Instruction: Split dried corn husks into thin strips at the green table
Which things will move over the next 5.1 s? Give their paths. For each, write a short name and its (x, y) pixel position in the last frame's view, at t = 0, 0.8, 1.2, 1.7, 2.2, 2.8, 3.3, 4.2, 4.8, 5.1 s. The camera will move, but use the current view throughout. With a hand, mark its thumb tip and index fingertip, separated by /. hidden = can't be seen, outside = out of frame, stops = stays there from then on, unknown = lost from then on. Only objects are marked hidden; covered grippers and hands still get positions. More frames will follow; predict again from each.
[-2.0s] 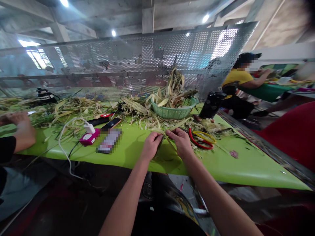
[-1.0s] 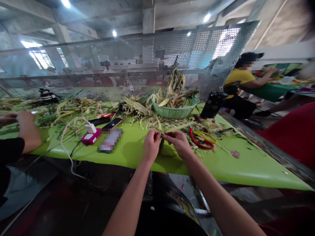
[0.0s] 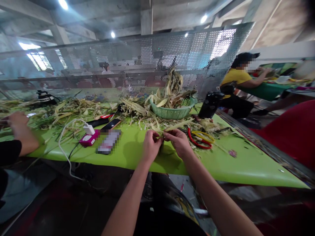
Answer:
left hand: (162, 138)/(158, 137) (161, 136)/(162, 134) (163, 137)/(163, 138) (157, 132)/(157, 135) (157, 132)/(155, 136) (159, 134)/(156, 135) (157, 132)/(157, 133) (157, 132)/(158, 132) (159, 133)/(159, 134) (165, 138)/(166, 137)
right hand: (164, 134)/(165, 133) (165, 133)/(164, 134) (166, 132)/(165, 133) (162, 134)/(163, 137) (160, 135)/(161, 140) (158, 138)/(159, 137) (158, 137)/(160, 136) (162, 133)/(162, 134) stops

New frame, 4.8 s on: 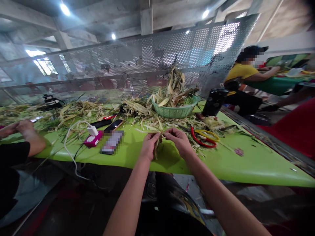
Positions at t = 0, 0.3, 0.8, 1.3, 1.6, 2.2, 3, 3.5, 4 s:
dried corn husk strips: (161, 134) (164, 135) (166, 133) (161, 134) (158, 133) (154, 137) (163, 133) (159, 135) (162, 132)
left hand: (161, 132)/(161, 133) (168, 137)/(168, 136) (166, 134)/(165, 135) (159, 132)/(158, 132) (155, 131)/(154, 130) (155, 131)/(155, 130) (164, 135)/(161, 133) (159, 134)/(156, 132) (165, 136)/(165, 137)
right hand: (165, 133)/(165, 134) (166, 133)/(166, 135) (168, 130)/(170, 133) (163, 134)/(165, 134) (166, 133)/(165, 132) (157, 142)/(155, 142) (165, 131)/(167, 136) (163, 136)/(164, 133) (171, 129)/(165, 128)

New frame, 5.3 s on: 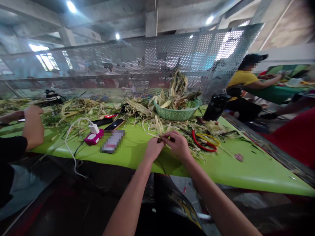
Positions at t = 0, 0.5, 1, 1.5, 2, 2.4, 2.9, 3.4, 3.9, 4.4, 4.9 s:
left hand: (164, 141)/(165, 142) (165, 137)/(167, 145) (165, 138)/(166, 144) (163, 137)/(163, 144) (160, 139)/(159, 139) (161, 138)/(161, 137) (161, 137)/(163, 136) (162, 138)/(164, 137) (164, 137)/(161, 137) (164, 138)/(161, 139) (165, 140)/(163, 141)
right hand: (163, 138)/(162, 138) (166, 135)/(165, 133) (173, 131)/(173, 133) (167, 139)/(170, 141) (167, 139)/(171, 141) (168, 137)/(171, 138) (168, 139)/(169, 139) (168, 136)/(165, 137) (168, 136)/(167, 136) (165, 141)/(163, 132) (167, 144)/(165, 138)

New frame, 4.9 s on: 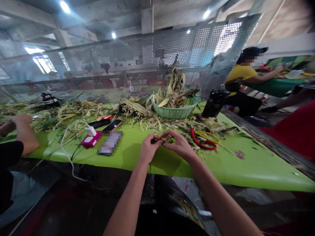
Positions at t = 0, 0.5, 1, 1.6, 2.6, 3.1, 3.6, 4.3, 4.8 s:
dried corn husk strips: (163, 139) (162, 139) (161, 139) (159, 138) (159, 138) (160, 133) (164, 131) (167, 136) (168, 140)
left hand: (163, 140)/(161, 141) (162, 142)/(162, 142) (155, 142)/(154, 143) (158, 140)/(153, 135) (160, 140)/(159, 135) (161, 133)/(161, 140) (163, 132)/(161, 136) (167, 138)/(169, 141) (172, 145)/(172, 147)
right hand: (165, 144)/(163, 138) (167, 143)/(163, 139) (170, 140)/(168, 137) (165, 141)/(162, 138) (165, 141)/(162, 135) (167, 137)/(167, 128) (169, 133)/(170, 135) (173, 131)/(176, 131) (168, 133)/(170, 136)

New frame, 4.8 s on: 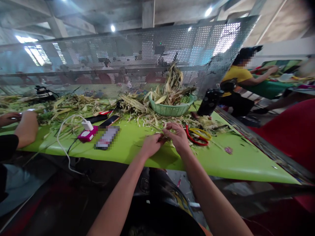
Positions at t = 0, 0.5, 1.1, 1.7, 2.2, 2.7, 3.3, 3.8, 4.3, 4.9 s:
dried corn husk strips: (163, 135) (166, 131) (158, 130) (162, 131) (156, 130) (156, 129) (153, 129) (157, 132) (158, 133) (159, 121)
left hand: (167, 140)/(167, 142) (167, 137)/(168, 140) (157, 130)/(154, 134) (162, 134)/(163, 136) (157, 130)/(158, 130) (156, 131)/(157, 131) (153, 127)/(155, 131) (159, 131)/(159, 134) (160, 131)/(161, 133) (162, 123)/(163, 125)

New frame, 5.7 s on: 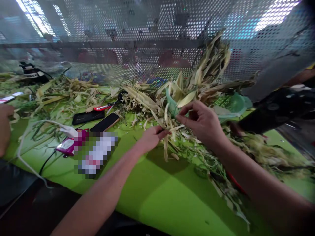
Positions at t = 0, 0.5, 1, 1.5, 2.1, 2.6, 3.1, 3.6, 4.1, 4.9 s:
left hand: (172, 133)/(171, 136) (178, 136)/(178, 139) (179, 140)/(177, 145) (169, 128)/(168, 134) (169, 130)/(167, 131) (168, 129)/(166, 131) (165, 125)/(162, 129) (165, 125)/(159, 133) (165, 126)/(162, 133) (174, 133)/(175, 136)
right hand: (175, 117)/(179, 115) (169, 124)/(170, 125) (169, 125)/(170, 125) (171, 127)/(171, 129) (171, 128)/(170, 129) (176, 124)/(175, 121) (167, 132)/(167, 137) (169, 131)/(167, 136) (170, 129)/(168, 131) (172, 125)/(174, 129)

